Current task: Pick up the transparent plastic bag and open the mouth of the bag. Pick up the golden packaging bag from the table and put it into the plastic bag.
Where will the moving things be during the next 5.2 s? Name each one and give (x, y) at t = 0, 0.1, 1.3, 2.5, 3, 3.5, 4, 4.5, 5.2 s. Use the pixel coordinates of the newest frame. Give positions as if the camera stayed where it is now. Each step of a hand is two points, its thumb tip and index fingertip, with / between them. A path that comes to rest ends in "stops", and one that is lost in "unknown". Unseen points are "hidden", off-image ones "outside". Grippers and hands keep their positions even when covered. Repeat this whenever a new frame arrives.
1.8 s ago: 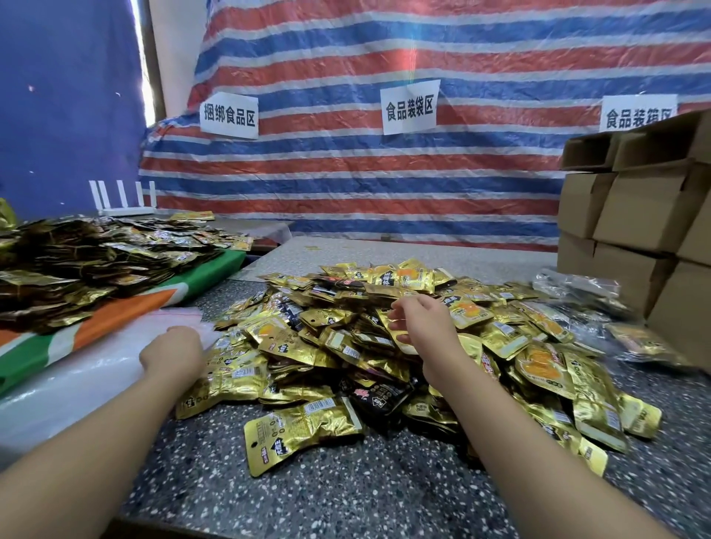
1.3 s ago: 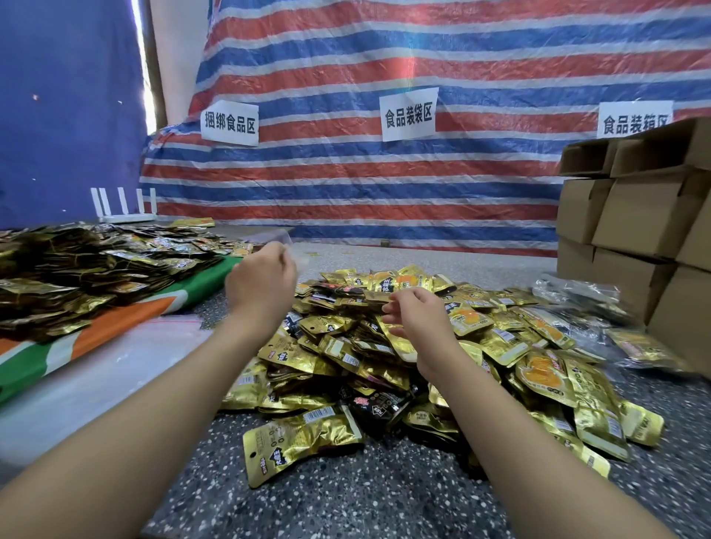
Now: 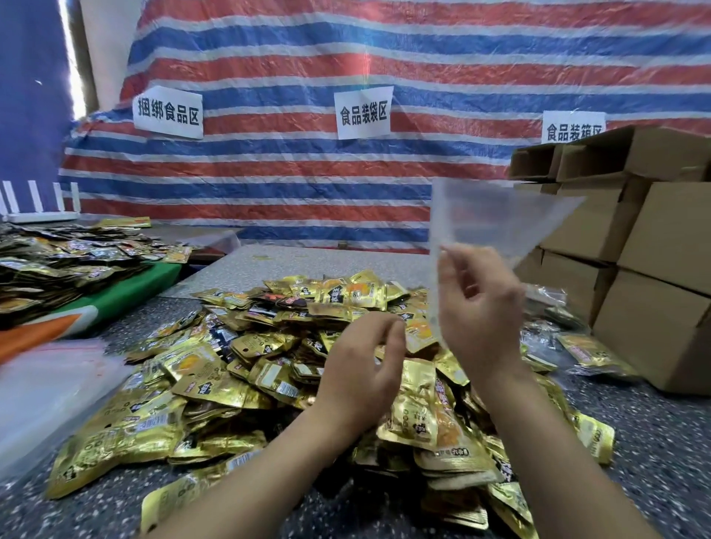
transparent zip plastic bag: (489, 233) (462, 262) (444, 328) (396, 316) (433, 323) (419, 372) (403, 412) (386, 411) (364, 406)
left hand: (401, 322)/(406, 327) (391, 310)/(401, 333) (396, 365)/(386, 358) (339, 325)/(348, 334) (403, 381)/(408, 348) (370, 346)/(372, 360) (365, 349)/(338, 362) (366, 346)/(340, 363) (338, 339)/(325, 362)
right hand: (445, 251)/(436, 262) (412, 278)/(405, 294) (378, 349)/(373, 352) (431, 322)/(439, 343) (429, 330)/(434, 356) (438, 313)/(457, 293) (425, 342)/(412, 335) (414, 354)/(404, 346) (354, 321)/(330, 300)

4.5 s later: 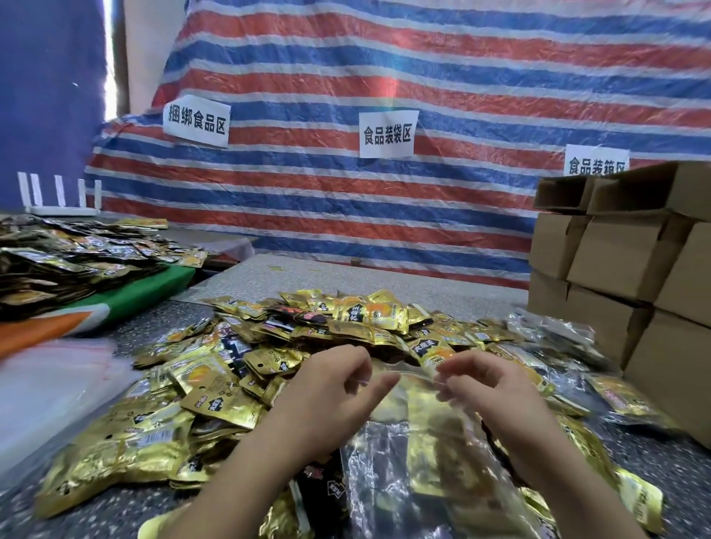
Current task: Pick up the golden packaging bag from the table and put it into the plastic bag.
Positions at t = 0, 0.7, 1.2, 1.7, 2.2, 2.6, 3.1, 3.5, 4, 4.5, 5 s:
transparent zip plastic bag: (428, 456) (405, 448) (413, 457) (422, 468) (431, 500) (409, 523) (411, 532) outside (406, 536) (412, 487) (408, 472)
golden snack packet bundle: (364, 333) (352, 327) (397, 280) (461, 320) (461, 349) (454, 416) (465, 433) (450, 462) (457, 467) (404, 534) outside
left hand: (397, 373)/(364, 389) (363, 363)/(347, 387) (364, 367)/(355, 387) (377, 372)/(367, 395) (391, 378)/(374, 405) (393, 367)/(382, 395) (409, 384)/(399, 392) (404, 370)/(397, 382) (407, 381)/(416, 425) (385, 349)/(405, 370) (389, 328)/(421, 352)
right hand: (444, 385)/(435, 375) (373, 342)/(348, 317) (407, 284)/(394, 282) (473, 314)/(459, 305) (467, 359)/(456, 334) (457, 414)/(444, 410) (463, 426)/(462, 435) (447, 447)/(431, 448) (452, 453)/(447, 458) (474, 381)/(444, 398) (500, 369)/(488, 358)

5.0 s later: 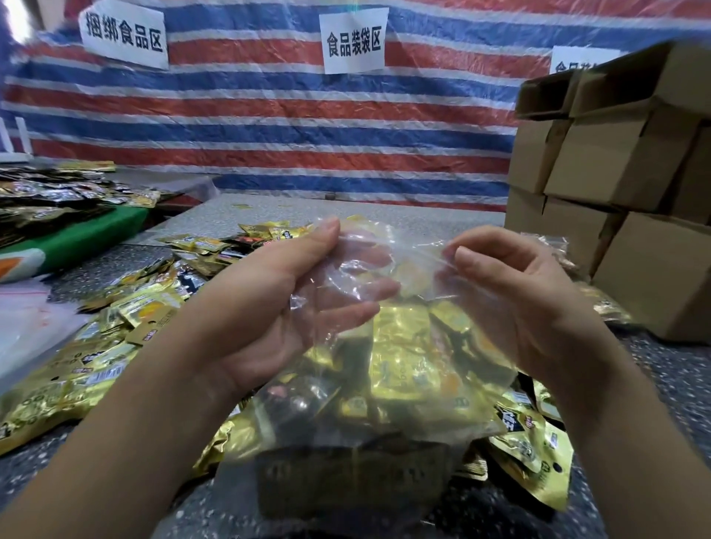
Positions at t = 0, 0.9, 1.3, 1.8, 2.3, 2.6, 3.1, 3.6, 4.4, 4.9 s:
transparent zip plastic bag: (361, 378) (334, 408) (336, 397) (329, 398) (324, 401) (326, 404) (321, 407) (318, 409) (320, 396) (323, 379)
golden snack packet bundle: (353, 480) (325, 490) (324, 480) (320, 478) (319, 477) (320, 479) (317, 480) (314, 483) (307, 486) (308, 480)
golden snack packet bundle: (403, 351) (399, 356) (413, 344) (463, 245) (414, 264) (393, 291) (384, 313) (371, 332) (332, 379) (335, 373)
left hand: (336, 229)/(373, 253) (311, 291)/(322, 291) (311, 285)/(318, 284) (326, 300)/(333, 290) (325, 297)/(329, 285) (322, 289)/(331, 286) (324, 284)/(337, 293) (338, 299)/(350, 291) (288, 258)/(307, 270) (268, 241)/(290, 253)
right hand: (461, 263)/(449, 252) (385, 347)/(437, 372) (383, 340)/(417, 327) (471, 243)/(446, 230) (417, 291)/(409, 254) (406, 298)/(386, 281) (389, 313)/(377, 311) (374, 336)/(386, 350) (382, 307)/(392, 264) (371, 310)/(366, 329)

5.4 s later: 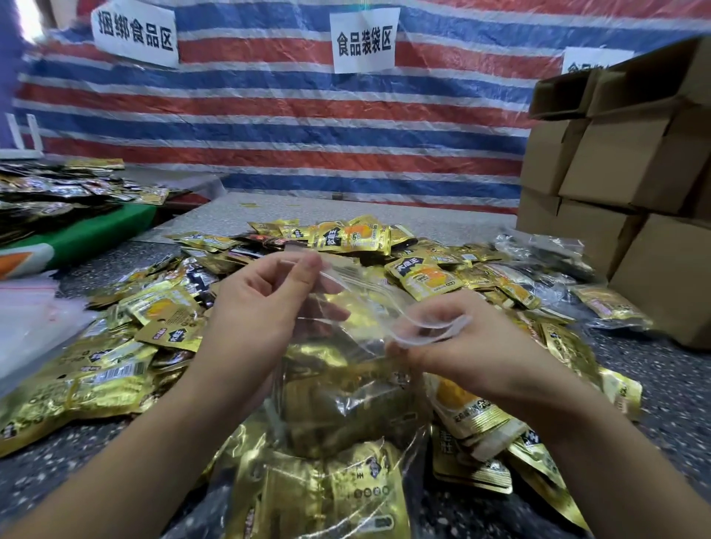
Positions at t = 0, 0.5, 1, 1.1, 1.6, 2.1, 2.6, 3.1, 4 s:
transparent zip plastic bag: (339, 395) (390, 379) (390, 391) (387, 388) (381, 391) (375, 389) (373, 389) stops
golden snack packet bundle: (320, 495) (401, 484) (387, 488) (383, 490) (379, 483) (373, 484) stops
golden snack packet bundle: (350, 402) (401, 401) (384, 456) (382, 460) (379, 458) (372, 458) stops
left hand: (315, 255)/(333, 266) (309, 248)/(332, 264) (326, 270)/(347, 277) (327, 268)/(345, 277) (314, 257)/(333, 269) (312, 257)/(334, 281) (314, 262)/(326, 272) (314, 259)/(329, 270) (306, 257)/(319, 284)
right hand: (382, 348)/(388, 358) (435, 262)/(405, 294) (449, 245)/(450, 239) (420, 242)/(414, 233) (333, 257)/(347, 274) (325, 258)/(337, 273) (319, 263)/(328, 276) (320, 263)/(332, 279) (364, 275)/(384, 293)

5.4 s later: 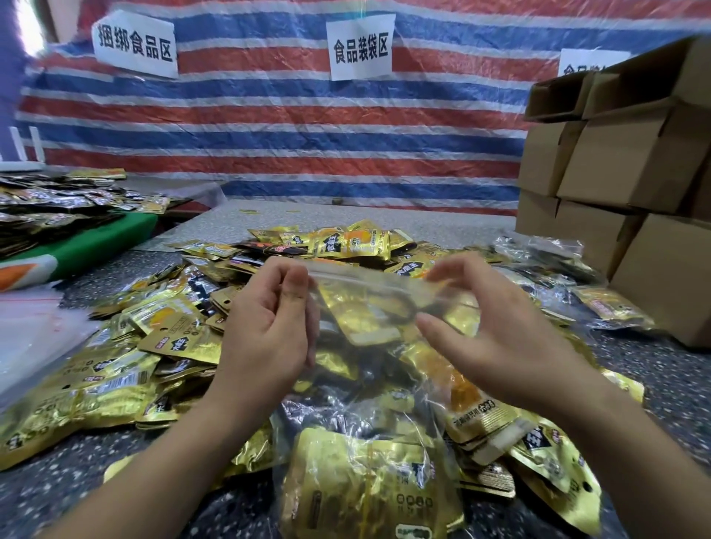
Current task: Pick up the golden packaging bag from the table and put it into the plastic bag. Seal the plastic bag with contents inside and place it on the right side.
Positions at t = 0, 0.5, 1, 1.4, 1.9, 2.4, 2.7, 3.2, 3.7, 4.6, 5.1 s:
transparent zip plastic bag: (372, 400) (360, 393) (363, 380) (598, 225) (580, 294) (606, 317) stops
golden snack packet bundle: (370, 500) (349, 495) (345, 490) (504, 243) (522, 298) (530, 302) stops
golden snack packet bundle: (367, 472) (349, 464) (349, 460) (505, 219) (521, 288) (533, 295) stops
transparent zip plastic bag: (33, 333) (33, 333) (33, 333) (33, 333) (33, 333) (33, 333) (33, 333) (33, 333) (33, 333) outside outside
left hand: (300, 261)/(318, 291) (264, 247)/(298, 274) (252, 239)/(306, 260) (258, 248)/(311, 272) (281, 261)/(316, 280) (290, 266)/(318, 282) (300, 273)/(324, 289) (327, 275)/(318, 357) (157, 234)/(147, 295) (45, 376)/(14, 375) (19, 294)/(20, 305)
right hand: (411, 315)/(424, 279) (400, 371)/(376, 360) (379, 389)/(369, 400) (553, 250)/(544, 237) (561, 303)/(547, 295) (581, 232)/(578, 224) (450, 274)/(448, 293) (403, 353)/(413, 374) (400, 365)/(410, 384) (392, 367)/(402, 388) (390, 367)/(400, 388)

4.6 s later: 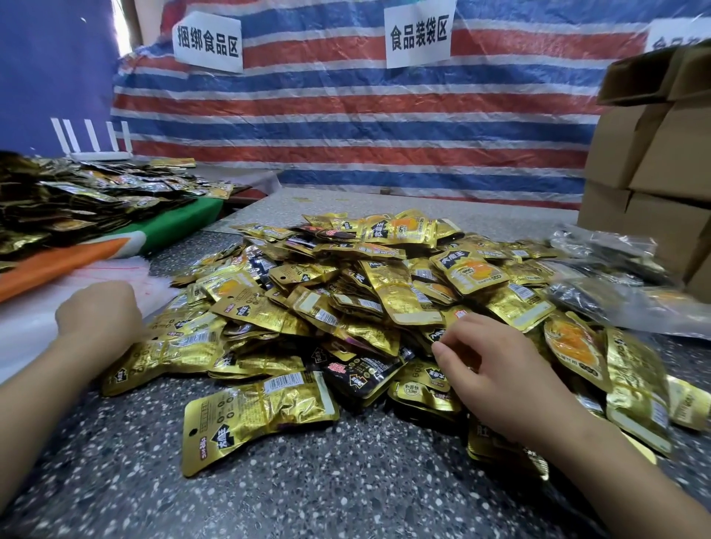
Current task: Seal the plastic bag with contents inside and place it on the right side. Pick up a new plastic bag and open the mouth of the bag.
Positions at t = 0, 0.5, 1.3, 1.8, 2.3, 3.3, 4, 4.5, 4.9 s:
transparent zip plastic bag: (56, 309) (45, 313) (372, 290) (410, 286) (392, 303) (397, 295) (437, 307) (444, 290) (452, 306)
left hand: (139, 328)/(119, 325) (125, 259)/(124, 269) (442, 325)/(463, 321) (449, 339)/(449, 345) (458, 363)/(411, 372) (452, 360)/(439, 385) (405, 332)/(448, 280) (454, 372)/(433, 373) (414, 314)/(394, 348)
right hand: (432, 345)/(440, 366) (430, 345)/(438, 365) (457, 292)/(438, 340) (459, 308)/(453, 341) (425, 354)/(417, 361) (432, 343)/(441, 361) (485, 315)/(486, 349) (486, 313)/(495, 351) (543, 289)/(540, 257)

